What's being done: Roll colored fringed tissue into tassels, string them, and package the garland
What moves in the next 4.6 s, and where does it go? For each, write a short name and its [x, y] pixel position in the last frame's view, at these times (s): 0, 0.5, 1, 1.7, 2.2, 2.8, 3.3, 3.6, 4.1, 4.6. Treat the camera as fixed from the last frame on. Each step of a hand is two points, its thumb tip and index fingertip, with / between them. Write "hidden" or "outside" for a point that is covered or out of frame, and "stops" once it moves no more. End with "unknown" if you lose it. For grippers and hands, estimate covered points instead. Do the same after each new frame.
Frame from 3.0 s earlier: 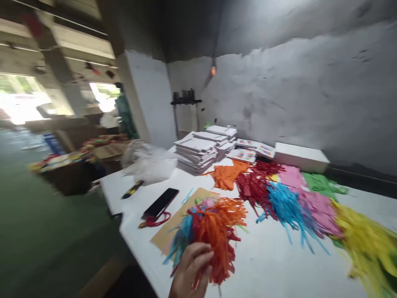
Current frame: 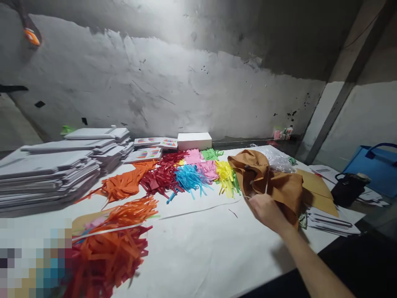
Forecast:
white string: [186, 214] [199, 222] [211, 210] [190, 218] [179, 225] [170, 232] stops
thin red needle: [233, 213] [233, 213] [233, 213] [207, 245] [178, 281] [180, 282] outside outside outside [190, 289]
right hand: [247, 205]/[247, 217] [256, 215]/[255, 226] [269, 207]/[271, 202] [227, 214]/[229, 217] [176, 279]/[177, 297] [170, 287]/[173, 292] [191, 284]/[186, 285] [171, 287]/[178, 295] [172, 276]/[183, 286] [180, 262]/[189, 274]

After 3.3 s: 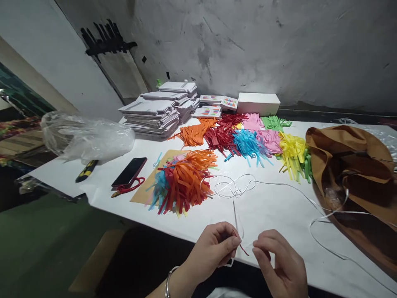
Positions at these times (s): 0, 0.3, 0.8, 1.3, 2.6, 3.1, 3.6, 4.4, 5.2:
white string: [238, 189] [238, 190] [237, 191] [238, 190] [237, 193] hidden hidden [215, 196] [234, 185]
thin red needle: [244, 250] [248, 259] [246, 257] [249, 245] hidden hidden hidden hidden hidden
bunch of multicolored tassels: [183, 180] [183, 180] [183, 180] [183, 180] [183, 180] [174, 182] [192, 174] [209, 166] [209, 164]
green tissue tassel: hidden hidden hidden hidden hidden hidden hidden [200, 184] [168, 204]
yellow tissue tassel: hidden hidden hidden hidden hidden hidden hidden [211, 175] [188, 192]
pink tissue tassel: hidden hidden hidden hidden hidden hidden hidden [190, 164] [198, 167]
left hand: [242, 238]/[237, 243] [250, 251]/[242, 254] [249, 251]/[243, 257] [253, 260]/[251, 263] [257, 233]/[259, 242] [192, 191]/[188, 177] [171, 165]/[186, 165] [179, 176]/[181, 176] [177, 176]/[181, 166]
right hand: [257, 248]/[254, 248] [238, 239]/[242, 247] [242, 233]/[247, 243] [250, 225]/[253, 236] [254, 230]/[250, 231] unknown

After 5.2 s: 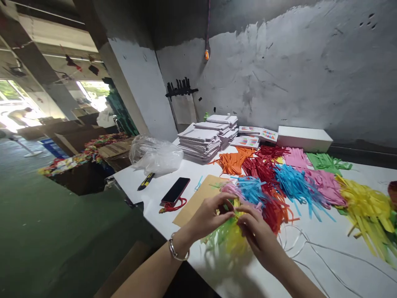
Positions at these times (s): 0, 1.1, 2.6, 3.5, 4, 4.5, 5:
white string: [304, 244] [334, 261] [346, 262] [342, 261] [330, 255] [346, 259] [347, 258]
thin red needle: hidden hidden [283, 246] [282, 251] [285, 252] [288, 253] [289, 254]
green tissue tassel: [223, 243] [241, 252] [270, 285] [271, 293] [294, 289] outside outside
yellow tissue tassel: [236, 236] [236, 236] [236, 236] [236, 236] [275, 253] [284, 269] [287, 274]
left hand: [233, 211]/[235, 200] [268, 241]/[273, 227] [272, 235]/[266, 236] [282, 257]/[282, 263] [273, 242]/[271, 239] [283, 245]/[282, 249] [282, 245]/[277, 253]
right hand: [243, 225]/[240, 228] [271, 235]/[262, 224] [285, 250]/[283, 262] [288, 243]/[286, 251] [349, 245]/[341, 242] [294, 258]/[287, 265] [294, 259]/[289, 271]

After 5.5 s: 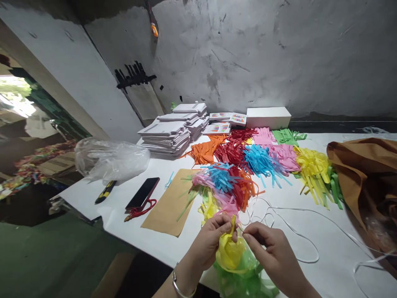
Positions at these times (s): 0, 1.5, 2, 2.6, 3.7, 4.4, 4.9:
white string: [284, 217] [282, 220] [288, 214] [285, 220] [286, 219] [288, 212] [295, 210]
thin red needle: [241, 230] [241, 229] [262, 201] hidden hidden [256, 223] [263, 226]
yellow tissue tassel: [230, 249] [235, 274] stops
pink tissue tassel: [226, 202] [226, 202] [226, 211] [236, 232] [237, 254] [253, 233] [255, 231]
left hand: [234, 223]/[233, 230] [244, 238]/[247, 243] [219, 215]/[223, 214] [234, 221]/[236, 224] [246, 237]/[239, 226] [258, 234]/[259, 237] [259, 229]/[262, 229]
right hand: [243, 235]/[241, 246] [244, 225]/[244, 234] [268, 212]/[264, 213] [248, 240]/[241, 243] [246, 235]/[243, 233] [260, 222]/[261, 230] [263, 219]/[266, 228]

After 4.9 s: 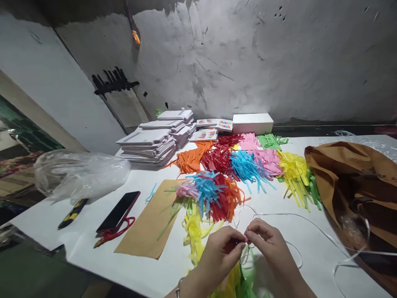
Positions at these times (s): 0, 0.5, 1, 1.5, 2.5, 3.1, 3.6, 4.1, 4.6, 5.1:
white string: [276, 220] [277, 223] [284, 222] [281, 217] [272, 221] [283, 237] [287, 242] [287, 241] [286, 238] [286, 237]
thin red needle: [246, 240] [247, 245] [252, 213] [250, 209] hidden [237, 249] [242, 268] [243, 266] stops
pink tissue tassel: [239, 245] [242, 255] [229, 251] [239, 257] stops
red tissue tassel: [220, 204] [220, 204] [220, 204] [218, 202] [213, 229] outside outside outside outside outside
left hand: [242, 244]/[245, 243] [246, 248]/[247, 252] [251, 269]/[258, 270] [216, 190]/[223, 190] [217, 209]/[221, 206] [222, 247]/[229, 271] [229, 256]/[232, 276] [231, 259]/[232, 272] stops
right hand: [246, 233]/[249, 242] [248, 239]/[253, 250] [261, 219]/[261, 229] [249, 225]/[250, 225] [226, 227]/[223, 227] [242, 267]/[228, 263] [247, 278]/[239, 290] [247, 276]/[245, 297] [248, 272]/[245, 294] [246, 271]/[245, 290]

